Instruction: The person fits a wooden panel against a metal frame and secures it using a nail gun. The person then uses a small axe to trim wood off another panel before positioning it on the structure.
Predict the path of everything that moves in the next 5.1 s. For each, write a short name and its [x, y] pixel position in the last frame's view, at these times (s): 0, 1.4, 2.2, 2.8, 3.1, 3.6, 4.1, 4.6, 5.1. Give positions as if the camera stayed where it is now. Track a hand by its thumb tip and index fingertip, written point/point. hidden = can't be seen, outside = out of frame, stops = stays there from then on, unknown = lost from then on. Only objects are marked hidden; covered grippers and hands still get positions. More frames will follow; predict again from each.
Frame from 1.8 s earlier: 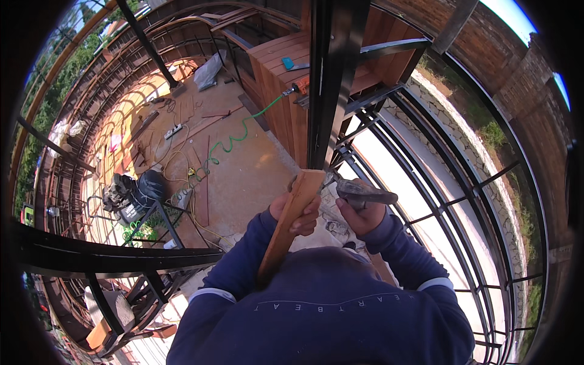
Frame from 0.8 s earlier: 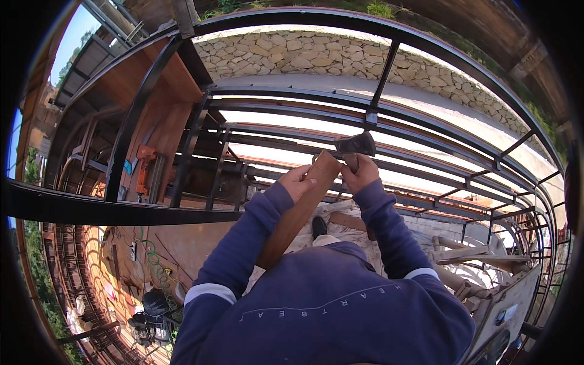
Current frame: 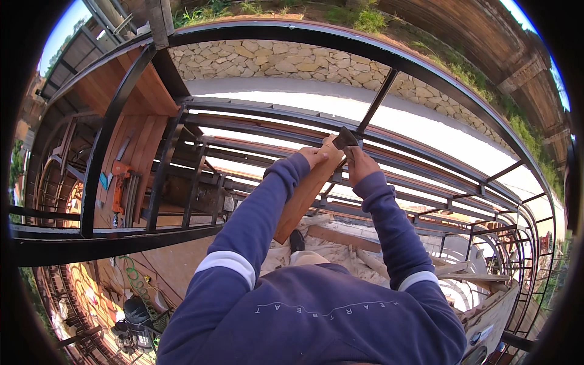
short wooden plank: [308, 190] [305, 177] [238, 215] [161, 322] [175, 353] [133, 331] [85, 264] [64, 177] [82, 129]
small wooden-handled axe: [350, 153] [341, 145] [307, 203] [170, 304] [158, 329] [133, 311] [87, 262] [67, 264] [71, 255]
left hand: [328, 155]/[324, 159] [324, 153]/[315, 155] [265, 205]/[264, 186] [169, 327]/[152, 313] [164, 342]/[162, 333] [127, 328]/[123, 322] [87, 270]/[86, 263] [57, 171]/[58, 169] [71, 121]/[69, 119]
right hand: [351, 160]/[352, 150] [343, 152]/[343, 146] [288, 173]/[292, 170] [162, 308]/[159, 300] [151, 333]/[151, 329] [130, 317]/[128, 312] [82, 261]/[82, 256] [66, 263]/[65, 252] [62, 262]/[58, 255]

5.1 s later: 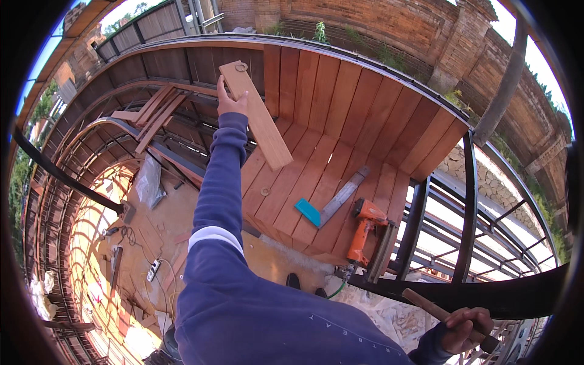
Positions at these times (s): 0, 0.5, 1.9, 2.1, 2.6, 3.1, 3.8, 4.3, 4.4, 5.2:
short wooden plank: [257, 117] [236, 163] [262, 73] [261, 74] [268, 72] [260, 108] [221, 245] [247, 260] [232, 247] [219, 226]
small wooden-handled axe: [447, 318] [446, 314] [440, 311] [441, 309] [439, 311] [442, 309] [377, 267] [313, 216] [309, 202] [304, 191]
left hand: [242, 93]/[233, 87] [243, 144]/[246, 129] [266, 90]/[260, 88] [266, 89]/[260, 87] [270, 90]/[264, 87] [260, 119]/[259, 112] [248, 245]/[245, 235] [230, 263]/[232, 246] [224, 258]/[224, 241] [214, 233]/[209, 214]
right hand: [470, 323]/[483, 310] [477, 311]/[474, 311] [465, 335]/[466, 328] [467, 329]/[465, 325] [469, 331]/[470, 329] [470, 328]/[482, 316] [368, 252]/[373, 247] [305, 185]/[307, 185] [302, 174]/[302, 175] [308, 167]/[312, 161]

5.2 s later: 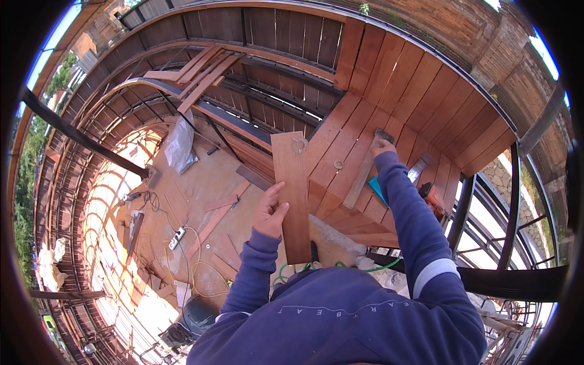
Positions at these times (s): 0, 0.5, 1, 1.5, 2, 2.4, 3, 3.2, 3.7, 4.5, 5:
short wooden plank: [293, 198] [327, 193] [391, 169] [318, 49] [330, 54] [333, 54] [332, 55] [337, 55] [339, 55] [352, 82] [371, 196]
left hand: [286, 206]/[282, 184] [319, 182]/[320, 163] [358, 165]/[363, 154] [331, 68]/[328, 68] [336, 69]/[326, 68] [339, 70]/[330, 68] [336, 71]/[328, 71] [342, 70]/[334, 69] [343, 72]/[335, 70] [360, 106]/[357, 98] [361, 182]/[371, 161]
right hand: [373, 147]/[376, 141] [372, 230]/[377, 209] [397, 180]/[405, 157] [531, 262]/[544, 272] [533, 281]/[543, 286] [534, 279]/[543, 282] [531, 285]/[541, 289] [533, 289]/[541, 291] [532, 283]/[543, 284] [531, 278]/[542, 278] [390, 242]/[385, 222]

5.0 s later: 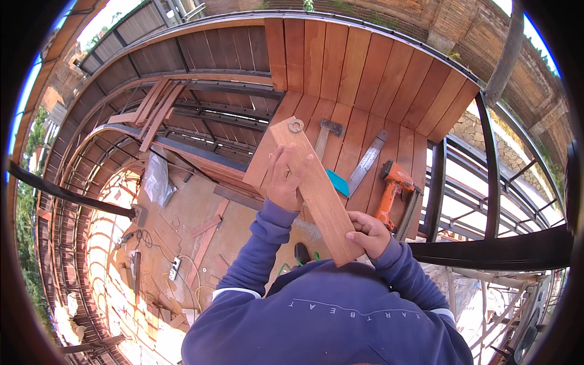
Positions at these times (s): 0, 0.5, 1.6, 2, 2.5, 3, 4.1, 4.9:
short wooden plank: [317, 192] [291, 213] [346, 231] stops
orange pneumatic nail gun: [394, 190] [397, 189] [410, 270] [386, 264] [387, 259] stops
left hand: [304, 180]/[306, 157] [290, 220]/[287, 205] [335, 250]/[326, 226] stops
right hand: [348, 234]/[341, 214] [376, 203]/[395, 190] [395, 282]/[397, 273] [374, 276]/[374, 275] [373, 270]/[373, 272] stops

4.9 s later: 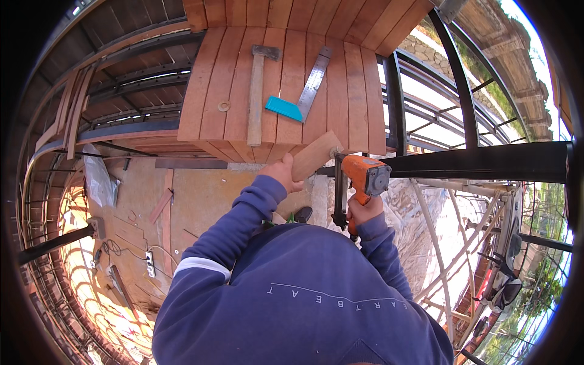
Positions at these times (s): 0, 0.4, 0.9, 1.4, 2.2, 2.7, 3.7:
short wooden plank: [308, 160] [309, 160] [308, 162] [308, 162] [295, 174] [303, 169] [305, 172]
orange pneumatic nail gun: [363, 182] [360, 178] [362, 179] [364, 181] [391, 188] [367, 181] [365, 179]
left hand: [300, 184]/[286, 163] [300, 184]/[286, 164] [302, 187]/[287, 164] [302, 187]/[287, 166] [287, 182]/[286, 175] [303, 185]/[288, 174] [305, 185]/[289, 177]
right hand: [351, 200]/[351, 198] [349, 197]/[349, 195] [350, 199]/[349, 193] [352, 199]/[352, 195] [376, 205]/[377, 194] [354, 200]/[354, 199] [353, 199]/[353, 194]

